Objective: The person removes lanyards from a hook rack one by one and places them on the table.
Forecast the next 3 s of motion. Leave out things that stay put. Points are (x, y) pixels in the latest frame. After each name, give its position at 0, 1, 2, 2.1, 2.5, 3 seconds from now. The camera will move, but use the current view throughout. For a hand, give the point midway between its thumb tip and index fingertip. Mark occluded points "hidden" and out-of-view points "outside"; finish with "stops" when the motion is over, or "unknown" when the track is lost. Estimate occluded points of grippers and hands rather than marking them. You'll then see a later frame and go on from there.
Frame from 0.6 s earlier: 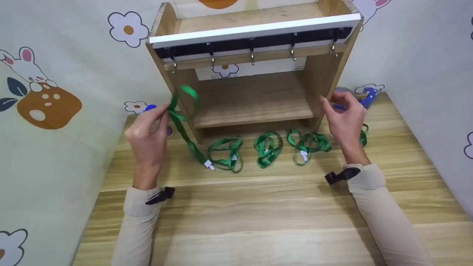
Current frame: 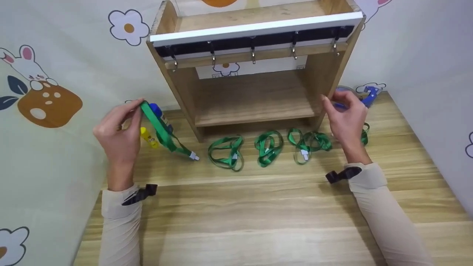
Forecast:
green lanyard with white clip: (166, 135) (178, 140) (185, 151) (184, 151) (181, 154) (188, 158)
left hand: (139, 105) (162, 123) (179, 143) (177, 143) (180, 143) (187, 140)

